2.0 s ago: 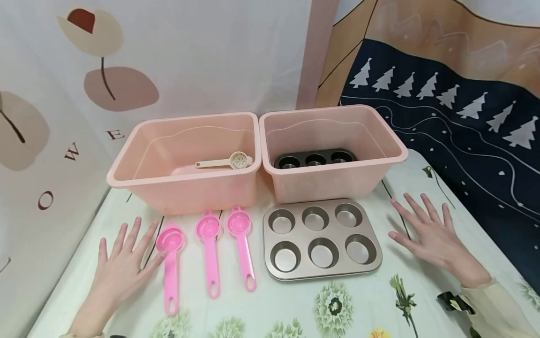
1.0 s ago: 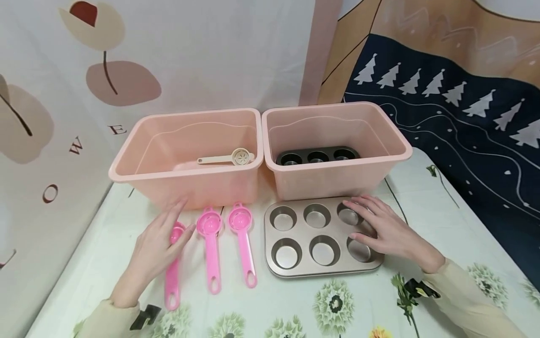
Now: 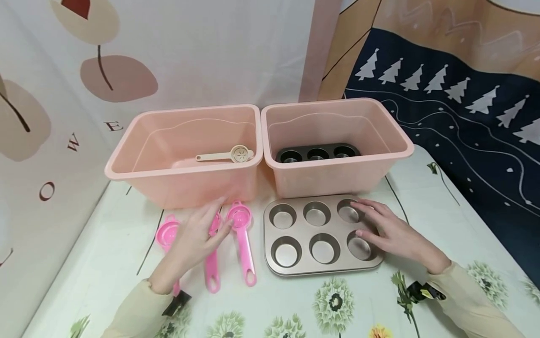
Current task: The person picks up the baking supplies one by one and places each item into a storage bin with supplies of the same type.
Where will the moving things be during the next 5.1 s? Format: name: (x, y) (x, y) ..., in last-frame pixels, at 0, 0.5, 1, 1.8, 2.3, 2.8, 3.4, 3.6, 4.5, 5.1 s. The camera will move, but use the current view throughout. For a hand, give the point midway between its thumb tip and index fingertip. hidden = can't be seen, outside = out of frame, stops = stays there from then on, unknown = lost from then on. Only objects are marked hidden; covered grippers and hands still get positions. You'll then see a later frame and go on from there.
left hand: (223, 210) (247, 223) (253, 228) (262, 228) (265, 230) (269, 222) (272, 217) (272, 220) (256, 216) (256, 210)
right hand: (349, 218) (376, 188) (407, 158) (396, 132) (390, 133) stops

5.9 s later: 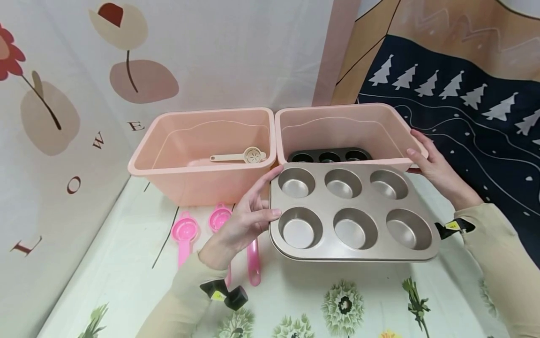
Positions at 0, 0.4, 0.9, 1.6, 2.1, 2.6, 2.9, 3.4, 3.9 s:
champagne metal six-cup muffin pan: (349, 207) (345, 190) (348, 174) (342, 150) (338, 136) (337, 133) (337, 130) (338, 128) (330, 132)
left hand: (274, 190) (269, 174) (269, 157) (271, 138) (273, 123) (276, 118) (282, 112) (287, 103) (290, 109)

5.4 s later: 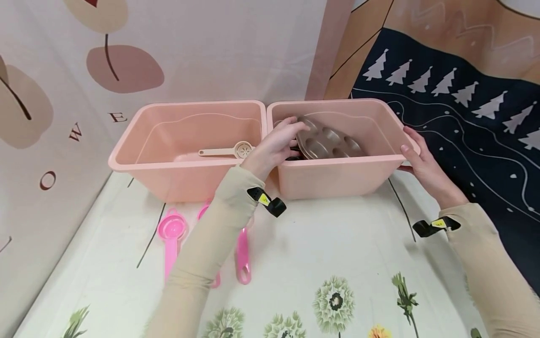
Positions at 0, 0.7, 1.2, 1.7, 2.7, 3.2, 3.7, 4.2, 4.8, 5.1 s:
champagne metal six-cup muffin pan: (327, 141) (322, 153) stops
left hand: (295, 123) (290, 118) (281, 120) (248, 121) (200, 129) (177, 139) (149, 146) (117, 148) (92, 151) (110, 151)
right hand: (396, 136) (398, 136) (397, 136) (399, 139) (367, 161) (337, 182) (310, 194) (292, 205) (276, 218) (270, 223)

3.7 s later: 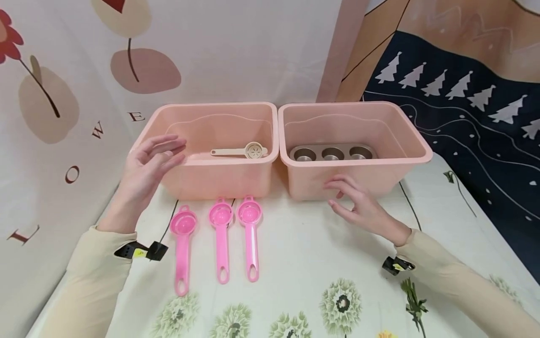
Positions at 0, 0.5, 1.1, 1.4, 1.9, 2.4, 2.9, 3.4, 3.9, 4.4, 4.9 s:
left hand: (166, 144) (136, 146) (114, 148) (129, 148) (137, 147) stops
right hand: (319, 195) (301, 206) (285, 218) (279, 223) (270, 223) (259, 223) (255, 222) (250, 214) (240, 210) (237, 215) (248, 213)

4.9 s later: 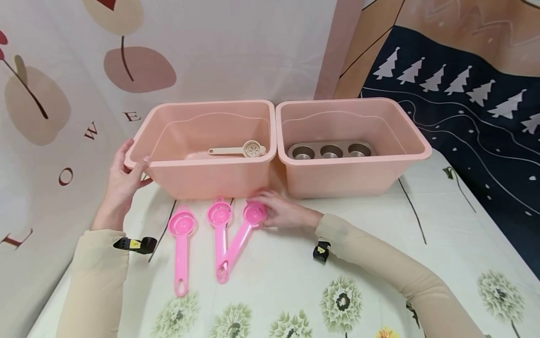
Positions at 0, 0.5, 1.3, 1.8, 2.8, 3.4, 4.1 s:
pink plastic egg separator: (242, 238) (244, 241) (243, 242) (238, 236) (238, 226) (231, 222) (230, 210)
right hand: (247, 213) (248, 221) (251, 224) (249, 218) (250, 207) (245, 202) (245, 187)

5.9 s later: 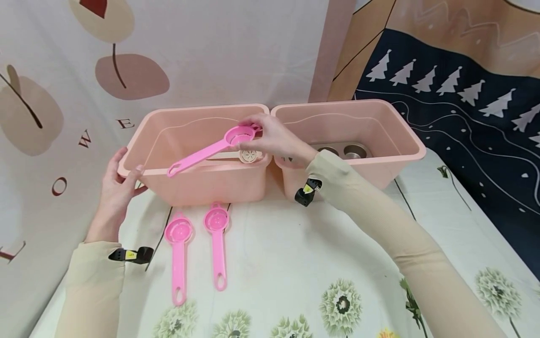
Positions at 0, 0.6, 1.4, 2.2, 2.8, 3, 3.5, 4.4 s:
pink plastic egg separator: (212, 149) (211, 140) (228, 149) hidden hidden hidden hidden hidden
right hand: (230, 136) (227, 129) (226, 140) (227, 140) (229, 152) (227, 160) (227, 178) (224, 207)

